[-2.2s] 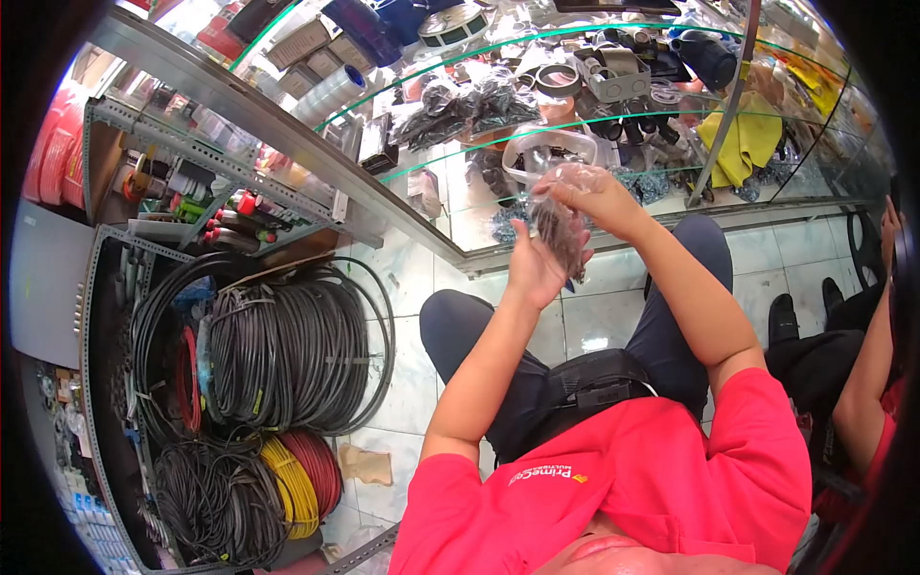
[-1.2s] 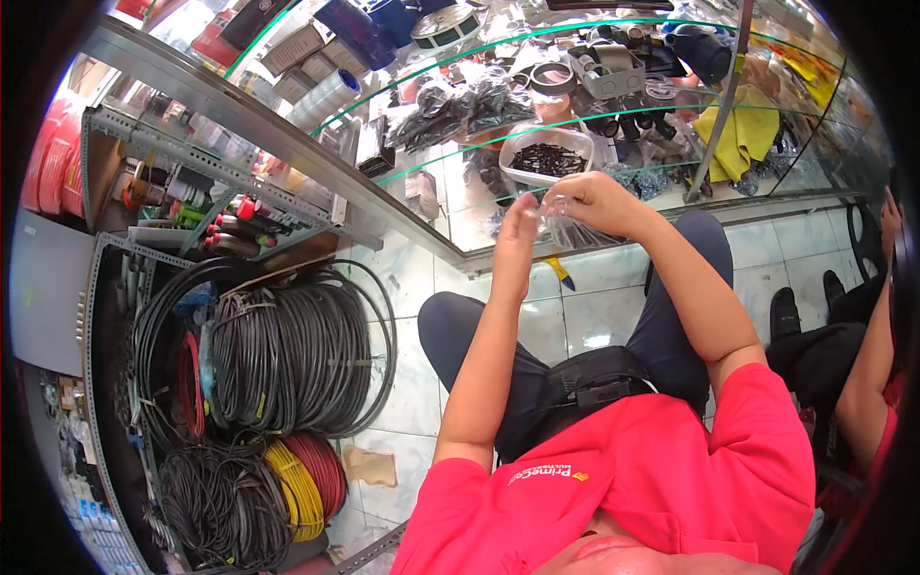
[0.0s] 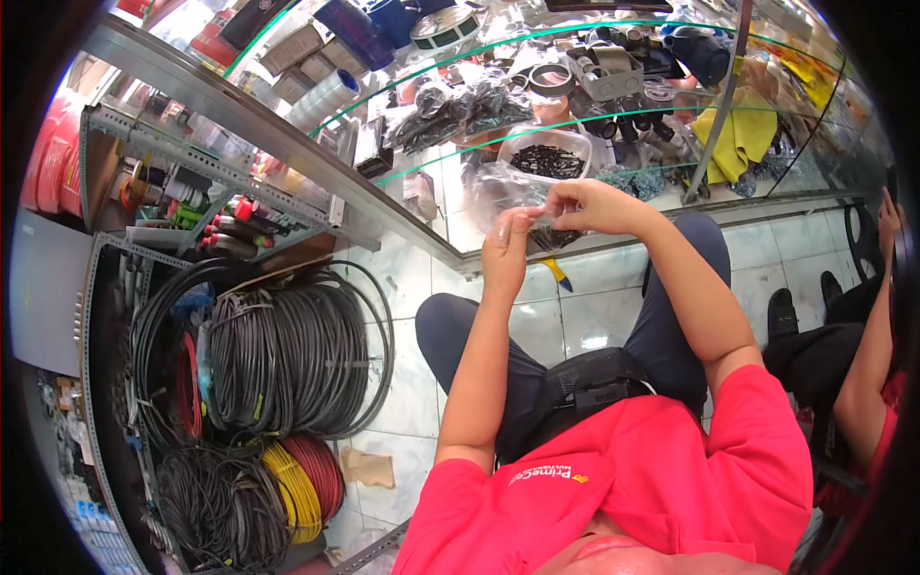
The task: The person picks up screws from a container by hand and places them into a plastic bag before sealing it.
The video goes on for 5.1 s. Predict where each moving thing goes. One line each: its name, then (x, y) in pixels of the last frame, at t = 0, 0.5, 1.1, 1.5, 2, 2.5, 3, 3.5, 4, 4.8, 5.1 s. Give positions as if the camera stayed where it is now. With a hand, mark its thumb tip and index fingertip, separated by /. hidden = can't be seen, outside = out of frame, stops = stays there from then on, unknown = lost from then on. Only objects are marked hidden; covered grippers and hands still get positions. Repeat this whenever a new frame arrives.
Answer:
clear plastic bag of black screws: (543, 234) (554, 256) (555, 267) (572, 252) (561, 241) (585, 258) (598, 266) (591, 282) (589, 275) (577, 277) (567, 241)
left hand: (524, 214)/(538, 214) (534, 223)/(535, 220) (517, 219)/(514, 203) (486, 210)/(490, 193) (566, 255)/(539, 210) (595, 300)/(581, 237) (611, 281)/(607, 257) (602, 266)/(602, 255) (586, 248)/(592, 237) (580, 255)/(583, 250) (565, 235)/(566, 237)
right hand: (558, 231)/(562, 216) (555, 242)/(558, 223) (543, 249)/(539, 248) (556, 236)/(550, 236) (562, 213)/(547, 209) (564, 222)/(547, 224) (548, 240)/(533, 241) (538, 254)/(526, 256) (543, 238)/(528, 237) (535, 231)/(535, 252) (561, 163)/(553, 186)

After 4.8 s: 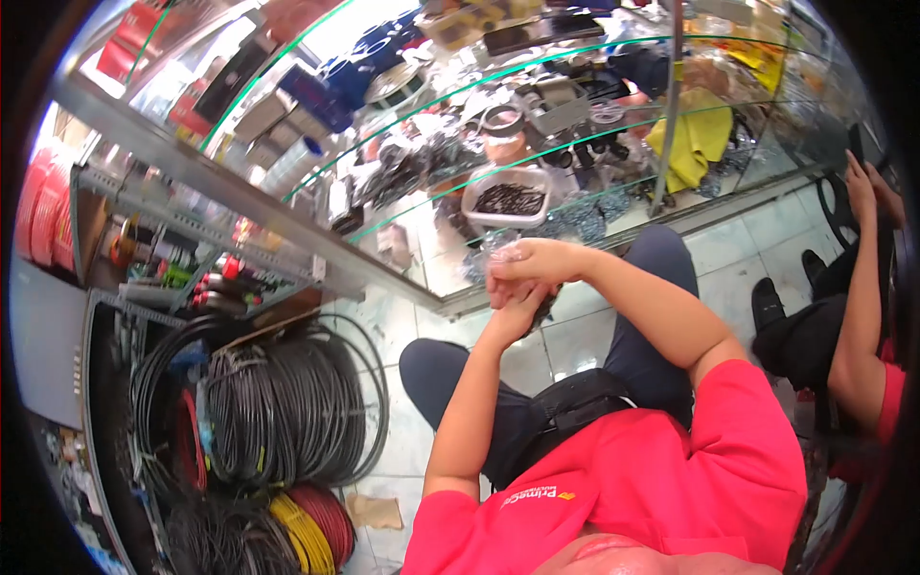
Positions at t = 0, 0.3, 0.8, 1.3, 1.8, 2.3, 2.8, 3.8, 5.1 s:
clear plastic bag of black screws: (542, 308) (528, 275) (505, 279) (494, 288) (467, 261) (494, 278) (474, 242) (617, 464) (499, 269)
left hand: (544, 286)/(548, 281) (527, 270)/(530, 271) (504, 266)/(506, 264) (496, 273)/(488, 268) (470, 248)/(463, 245) (497, 265)/(492, 262) (474, 222)/(472, 217) (586, 466)/(594, 472) (487, 264)/(489, 257)
right hand: (494, 272)/(498, 290) (511, 204)/(507, 226) (515, 193)/(508, 208) (512, 208)/(512, 221) (518, 228)/(520, 217) (519, 268)/(507, 246) (489, 251)/(490, 276) (560, 371)/(540, 365) (516, 240)/(509, 238)

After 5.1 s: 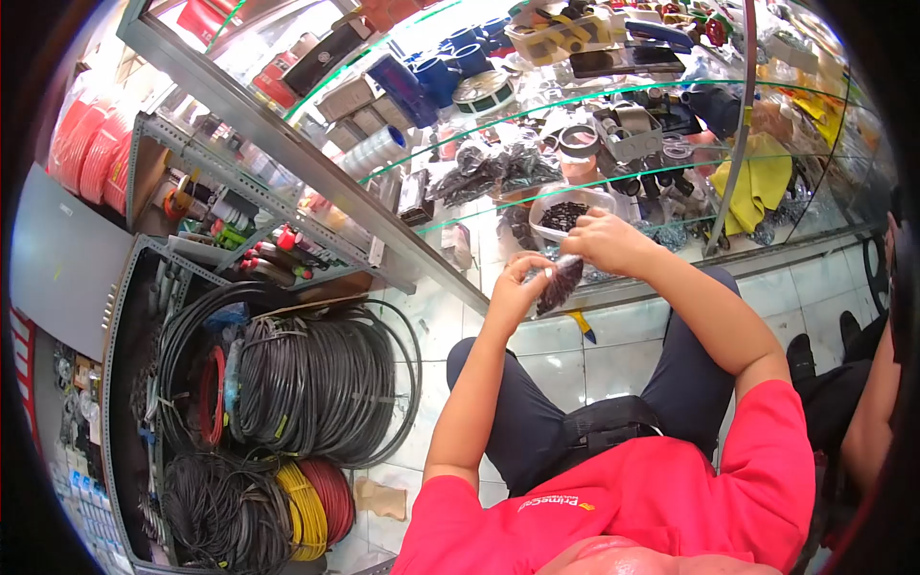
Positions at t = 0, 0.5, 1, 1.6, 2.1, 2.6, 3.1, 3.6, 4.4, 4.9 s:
right hand: (581, 258)/(574, 255) (572, 271)/(551, 259) (560, 267)/(551, 265) (570, 236)/(561, 240) (556, 279)/(554, 246) (558, 275)/(554, 245) (564, 267)/(557, 241) (563, 269)/(559, 251) (564, 267)/(560, 243) (556, 271)/(551, 252)

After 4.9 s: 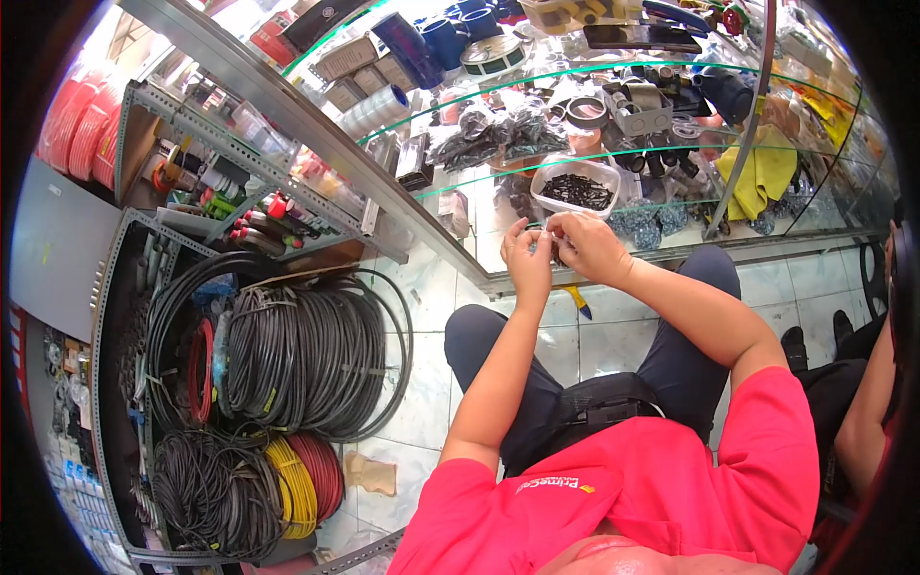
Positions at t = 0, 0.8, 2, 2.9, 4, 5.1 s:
clear plastic bag of black screws: (558, 252) (560, 260) (562, 263) (575, 259) (604, 248) (604, 246)
left hand: (548, 236)/(547, 239) (541, 237)/(547, 239) (541, 236)/(546, 234) (563, 234)/(579, 237) (468, 184)/(462, 158) (508, 159)/(511, 137)
right hand: (562, 241)/(558, 221) (558, 247)/(551, 227) (554, 241)/(548, 225) (562, 216)/(560, 200) (593, 202)/(591, 184) (599, 210)/(592, 188)

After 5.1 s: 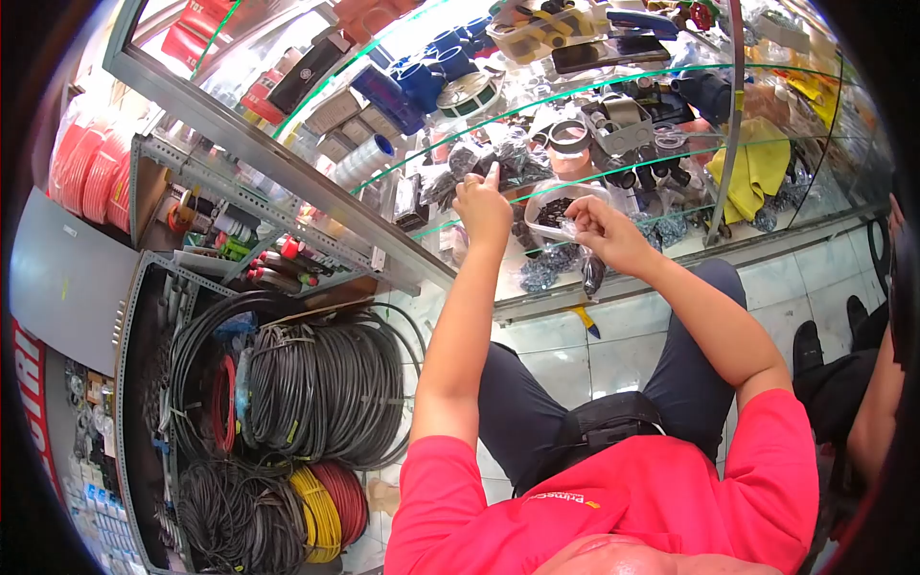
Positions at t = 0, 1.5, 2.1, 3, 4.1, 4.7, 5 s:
clear plastic bag of black screws: (592, 270) (486, 163) stops
white plastic container of screws: (563, 211) (563, 211) (563, 211) (567, 213) (539, 243) (565, 256) (576, 250)
left hand: (494, 194)/(496, 172) (497, 161)/(492, 158) (505, 170)/(472, 152) (461, 254)/(455, 244) (501, 242)/(513, 243) (517, 246)/(530, 252) (530, 236)/(538, 237)
right hand: (581, 237)/(572, 216) (606, 178)/(604, 161) (601, 185)/(598, 169) (585, 223)/(601, 226) (579, 242)/(579, 233) (634, 204)/(631, 194) (640, 197)/(641, 194)

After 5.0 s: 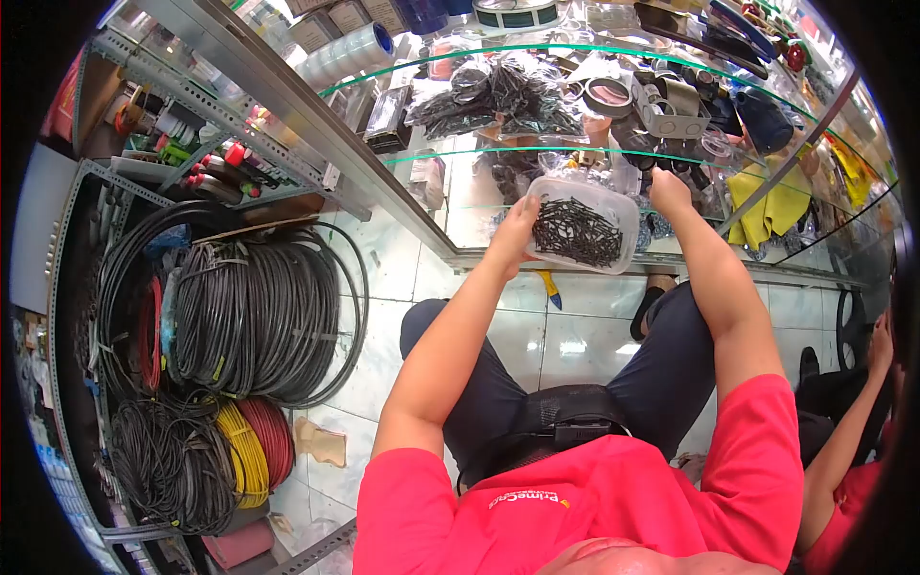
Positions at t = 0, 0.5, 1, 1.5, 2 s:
white plastic container of screws: (581, 226) (551, 221) (558, 213) (592, 187) (587, 196)
left hand: (535, 196)/(537, 196) (505, 206)/(510, 215) (505, 198)/(518, 208) (456, 201)/(459, 203) (451, 200)/(459, 204)
right hand: (654, 185)/(655, 182) (602, 182)/(606, 178) (591, 195)/(596, 205) (630, 176)/(633, 189) (627, 181)/(630, 192)

